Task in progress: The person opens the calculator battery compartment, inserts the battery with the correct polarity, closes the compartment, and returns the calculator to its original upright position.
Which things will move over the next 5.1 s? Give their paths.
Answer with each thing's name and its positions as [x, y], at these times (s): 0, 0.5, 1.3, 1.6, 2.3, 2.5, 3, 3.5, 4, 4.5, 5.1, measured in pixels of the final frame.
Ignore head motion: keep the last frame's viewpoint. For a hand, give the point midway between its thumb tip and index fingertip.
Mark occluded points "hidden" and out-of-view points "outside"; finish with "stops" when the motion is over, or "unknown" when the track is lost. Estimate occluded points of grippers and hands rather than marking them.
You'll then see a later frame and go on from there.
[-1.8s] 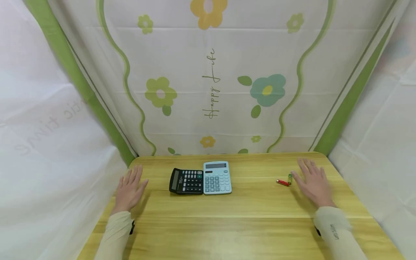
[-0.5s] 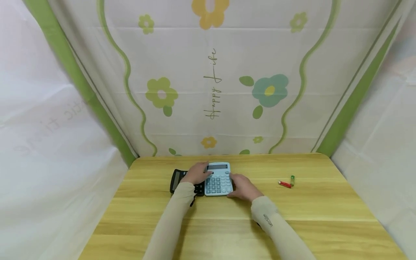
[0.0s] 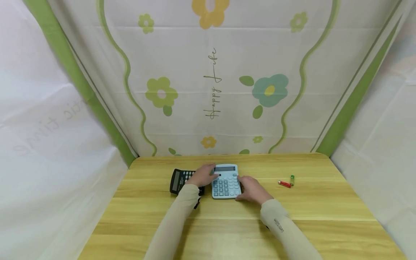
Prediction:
light blue calculator: [226, 181] [232, 187] [232, 190] [232, 190] [233, 188] [233, 188] [232, 187] [234, 187] stops
left hand: [217, 171] [222, 176] [223, 178] [222, 177] [223, 174] [222, 174] [225, 173] [227, 173] [230, 174] stops
right hand: [237, 190] [242, 196] [243, 200] [242, 200] [241, 200] [241, 200] [240, 200] [237, 193] [236, 190] stops

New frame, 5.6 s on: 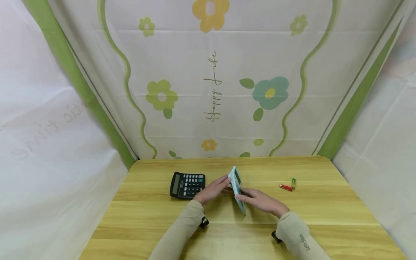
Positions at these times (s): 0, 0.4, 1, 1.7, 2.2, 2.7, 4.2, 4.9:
light blue calculator: [237, 190] [237, 190] [239, 191] [241, 191] [242, 191] [243, 191] [246, 193] [247, 194]
left hand: [232, 178] [233, 178] [237, 179] [237, 178] [238, 180] [241, 189] [240, 192] [238, 198]
right hand: [239, 193] [240, 193] [242, 189] [246, 187] [247, 183] [248, 184] [257, 189] [259, 191]

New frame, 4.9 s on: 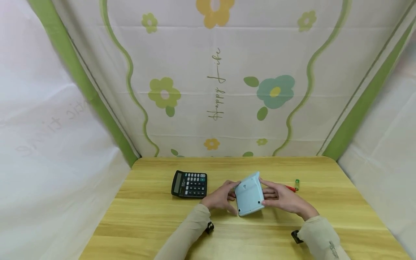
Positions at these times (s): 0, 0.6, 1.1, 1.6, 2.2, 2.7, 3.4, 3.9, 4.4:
right hand: [261, 192] [262, 194] [263, 196] [261, 199] [260, 200] [259, 202] [258, 196] [242, 190] [243, 189]

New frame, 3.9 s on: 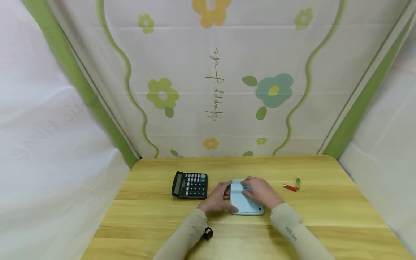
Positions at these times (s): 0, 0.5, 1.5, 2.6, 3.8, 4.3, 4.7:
light blue battery cover: [242, 185] [243, 185] [243, 185] [243, 183] [246, 179] [257, 179] [264, 182]
right hand: [243, 190] [243, 189] [244, 190] [243, 188] [245, 181] [259, 180] [266, 184]

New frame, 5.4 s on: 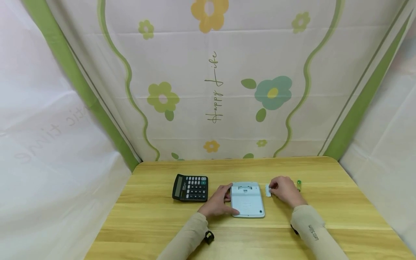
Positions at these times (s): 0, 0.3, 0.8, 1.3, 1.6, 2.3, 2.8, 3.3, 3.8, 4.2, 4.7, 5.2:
red battery: [291, 189] [291, 189] [291, 189] [291, 189] [286, 189] [276, 180] [267, 176] [268, 174] [268, 173] [264, 175] [249, 181] [242, 186]
right hand: [271, 192] [271, 191] [272, 189] [286, 189] [285, 190] [276, 179] [271, 176] [271, 171] [268, 168] [263, 173] [247, 183] [241, 188]

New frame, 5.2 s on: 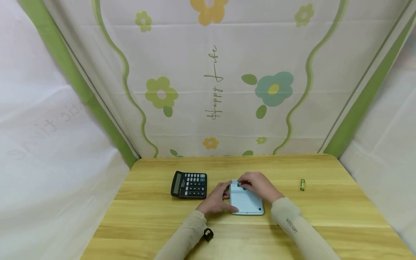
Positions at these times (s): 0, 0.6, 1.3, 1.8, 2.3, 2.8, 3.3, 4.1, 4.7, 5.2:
right hand: [240, 186] [241, 189] [242, 190] [242, 190] [242, 190] [242, 190] [245, 190] [254, 190] [271, 184] [269, 188]

